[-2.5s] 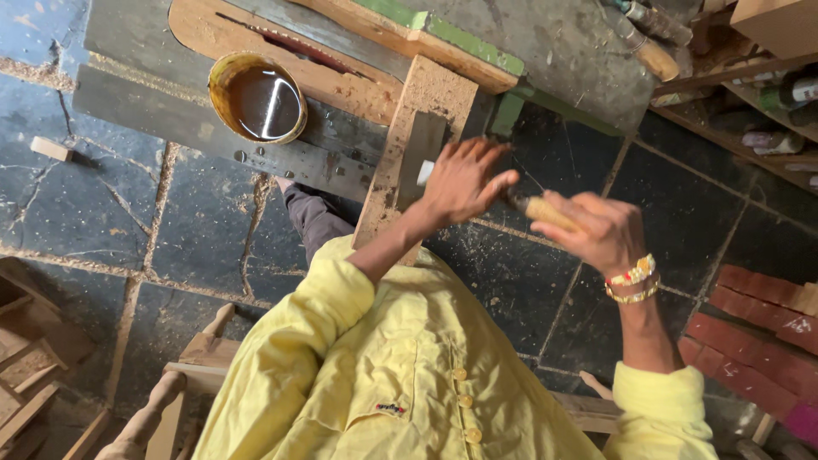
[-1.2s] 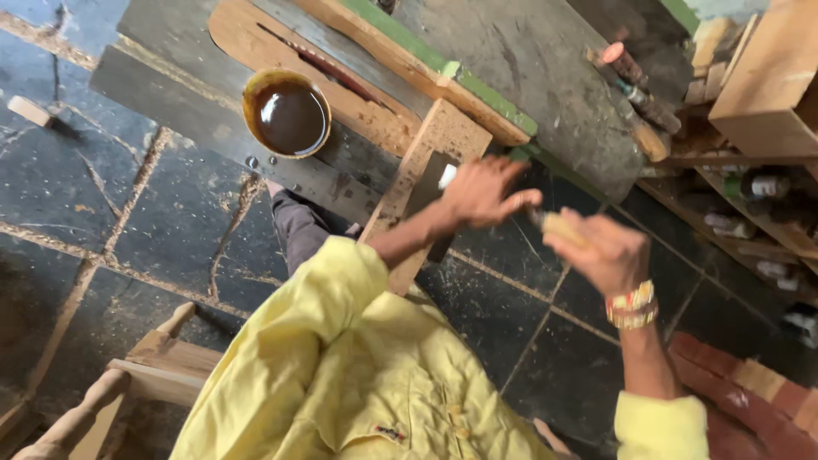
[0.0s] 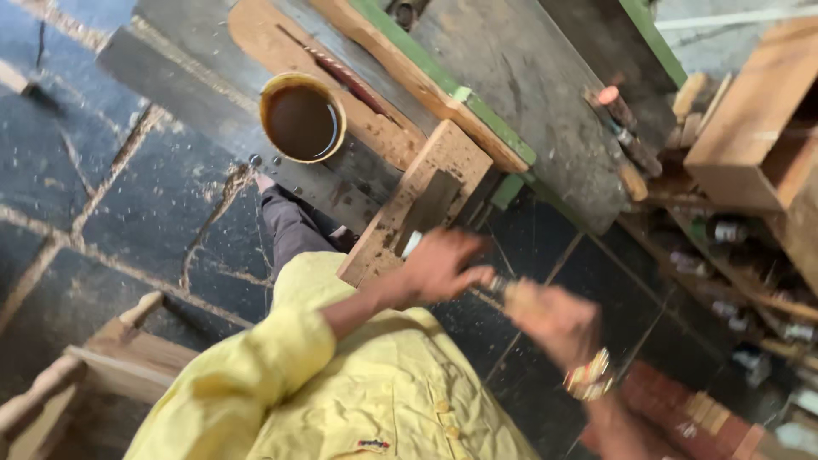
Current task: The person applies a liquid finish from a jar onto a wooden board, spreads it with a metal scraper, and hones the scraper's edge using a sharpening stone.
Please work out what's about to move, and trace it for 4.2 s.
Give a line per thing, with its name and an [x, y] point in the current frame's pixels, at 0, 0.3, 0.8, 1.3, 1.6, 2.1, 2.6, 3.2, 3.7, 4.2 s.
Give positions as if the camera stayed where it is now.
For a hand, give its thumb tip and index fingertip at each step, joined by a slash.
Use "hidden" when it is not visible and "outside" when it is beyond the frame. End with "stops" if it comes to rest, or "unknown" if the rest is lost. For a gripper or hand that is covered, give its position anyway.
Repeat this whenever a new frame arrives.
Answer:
wide metal chisel-like scraper with wooden handle: [493, 284] [524, 228] [519, 245] [521, 246] [521, 262] [537, 233] [531, 224] [510, 270] [499, 292] [496, 286]
left hand: [499, 265]/[492, 234] [527, 219]/[520, 174] [519, 238]/[517, 180] [520, 233]/[524, 175] [519, 253]/[523, 194] [535, 224]/[540, 167] [531, 224]/[525, 190] [511, 260]/[511, 209] [502, 276]/[499, 219] [496, 274]/[493, 217]
right hand: [518, 304]/[524, 285] [541, 264]/[551, 252] [537, 278]/[541, 261] [542, 285]/[541, 275] [542, 289]/[552, 274] [548, 267]/[558, 256] [546, 259]/[557, 240] [535, 292]/[540, 281] [523, 311]/[531, 289] [518, 309]/[525, 287]

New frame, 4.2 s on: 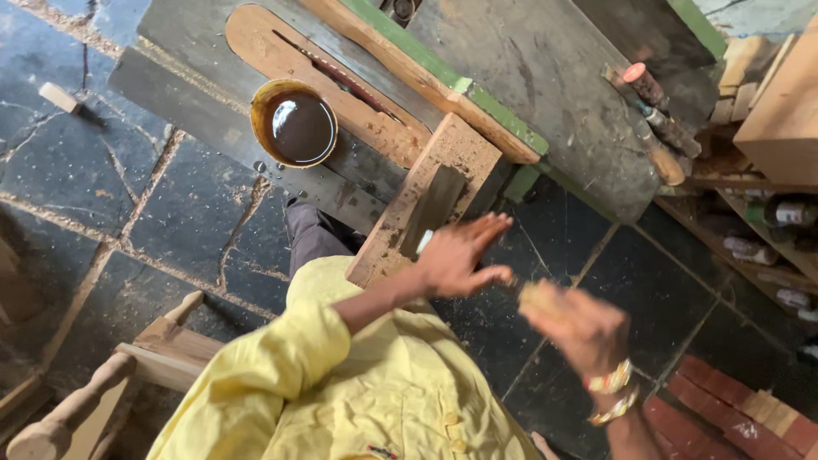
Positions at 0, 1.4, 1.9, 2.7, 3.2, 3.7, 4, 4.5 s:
wide metal chisel-like scraper with wooden handle: [509, 284] [534, 235] [555, 228] [542, 253] [532, 241] [525, 255] [519, 246] [522, 243]
left hand: [508, 271]/[506, 213] [524, 231]/[520, 177] [551, 227]/[549, 166] [540, 243]/[538, 184] [527, 235]/[528, 177] [520, 251]/[523, 190] [515, 246]/[516, 186] [516, 235]/[515, 177]
right hand: [531, 306]/[538, 284] [552, 268]/[563, 250] [570, 268]/[581, 247] [560, 286]/[562, 270] [547, 282]/[561, 263] [545, 295]/[548, 276] [543, 283]/[554, 261] [540, 281]/[549, 263]

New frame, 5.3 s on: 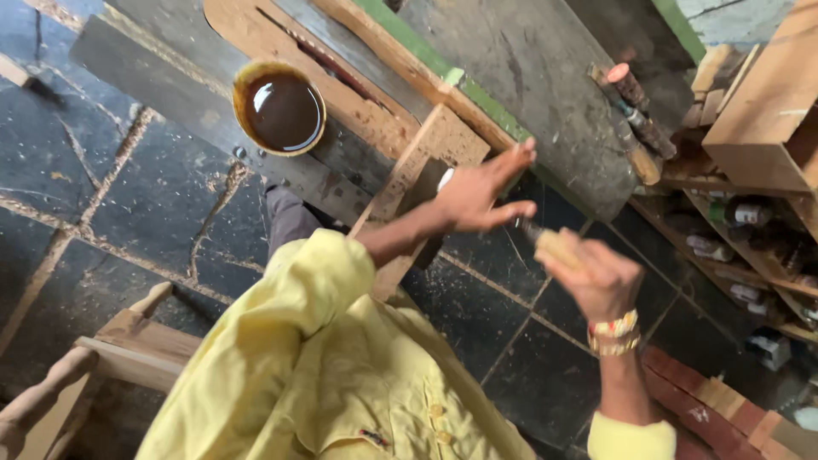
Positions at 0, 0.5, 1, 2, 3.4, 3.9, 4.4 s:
wide metal chisel-like scraper with wooden handle: [528, 227] [517, 236] [526, 231] [488, 226] [495, 201] [490, 196] [487, 187]
left hand: [520, 224]/[522, 165] [509, 235]/[511, 175] [521, 222]/[527, 168] [378, 215]/[427, 195] [401, 187]/[445, 184] [410, 181]/[450, 175] [402, 177]/[429, 164]
right hand: [541, 264]/[553, 244] [529, 272]/[544, 250] [540, 257]/[565, 236] [507, 241]/[527, 237] [513, 213]/[507, 201] [507, 206]/[498, 194] [501, 201]/[494, 188]

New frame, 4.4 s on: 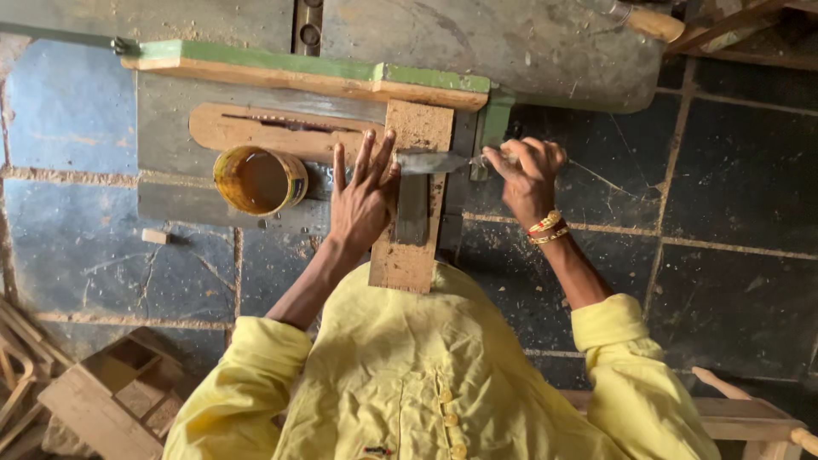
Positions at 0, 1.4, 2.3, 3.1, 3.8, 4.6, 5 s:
wide metal chisel-like scraper with wooden handle: [473, 161] [496, 158] [485, 155] [485, 158] [474, 186] [482, 190] [483, 201]
left hand: [380, 189]/[399, 168] [406, 193]/[418, 168] [393, 199]/[406, 170] [396, 207]/[401, 175] [382, 222]/[397, 195] [392, 223]/[412, 191] [394, 229]/[415, 207]
right hand: [510, 165]/[486, 158] [419, 192]/[418, 180] [418, 184]/[414, 177] [421, 184]/[410, 175] [402, 204]/[403, 201] [417, 204]/[412, 196] [423, 214]/[420, 209]

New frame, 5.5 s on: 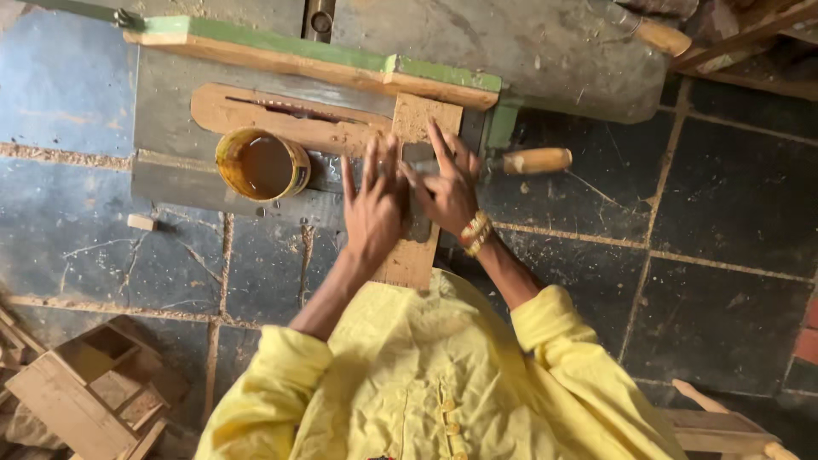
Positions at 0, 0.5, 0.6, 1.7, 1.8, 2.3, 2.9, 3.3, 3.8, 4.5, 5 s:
wide metal chisel-like scraper with wooden handle: [487, 165] [489, 186] [488, 213] [498, 211] [498, 208] [496, 176] [490, 213] [489, 204] [500, 209] [510, 227] [509, 200]
left hand: [397, 213]/[406, 185] [397, 218]/[406, 194] [394, 237]/[408, 209] [411, 221]/[426, 198] [413, 228]/[428, 207] [409, 214]/[419, 188] [390, 236]/[412, 208] [389, 228]/[409, 202] [401, 238]/[417, 207] [407, 231]/[426, 207] [407, 219]/[429, 185]
right hand: [417, 196]/[410, 186] [413, 208]/[421, 188] [411, 218]/[411, 205] [428, 222]/[424, 205] [427, 219]/[426, 208] [423, 198]/[421, 189] [414, 228]/[411, 209] [411, 218]/[416, 189] [422, 223]/[420, 204] [428, 229]/[438, 202] [427, 212]/[428, 196]

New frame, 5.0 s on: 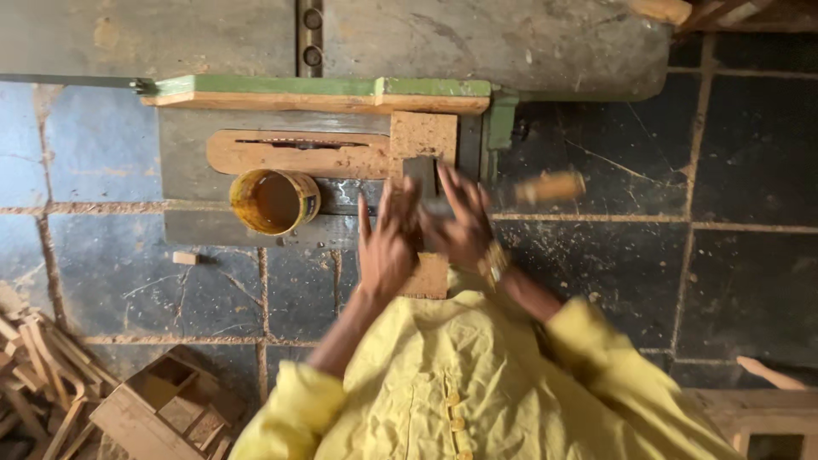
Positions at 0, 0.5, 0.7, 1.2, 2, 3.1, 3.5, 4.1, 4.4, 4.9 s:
wide metal chisel-like scraper with wooden handle: [501, 197] [489, 162] [493, 209] [483, 154] [512, 205] [505, 260] [422, 261] [351, 257] [348, 259] [333, 253]
left hand: [402, 227]/[419, 192] [400, 210]/[403, 192] [396, 238]/[412, 214] [396, 209]/[399, 193] [370, 235]/[383, 198] [421, 199]/[469, 181] [295, 188]/[290, 148] [326, 167]/[327, 169] [326, 165]/[326, 166] [306, 269]/[305, 213]
right hand: [420, 218]/[421, 202] [412, 201]/[422, 196] [409, 239]/[421, 198] [407, 198]/[402, 184] [502, 206]/[478, 200] [507, 254]/[486, 251] [421, 257]/[410, 255] [344, 253]/[347, 256] [340, 255]/[345, 259] [337, 236]/[333, 237]

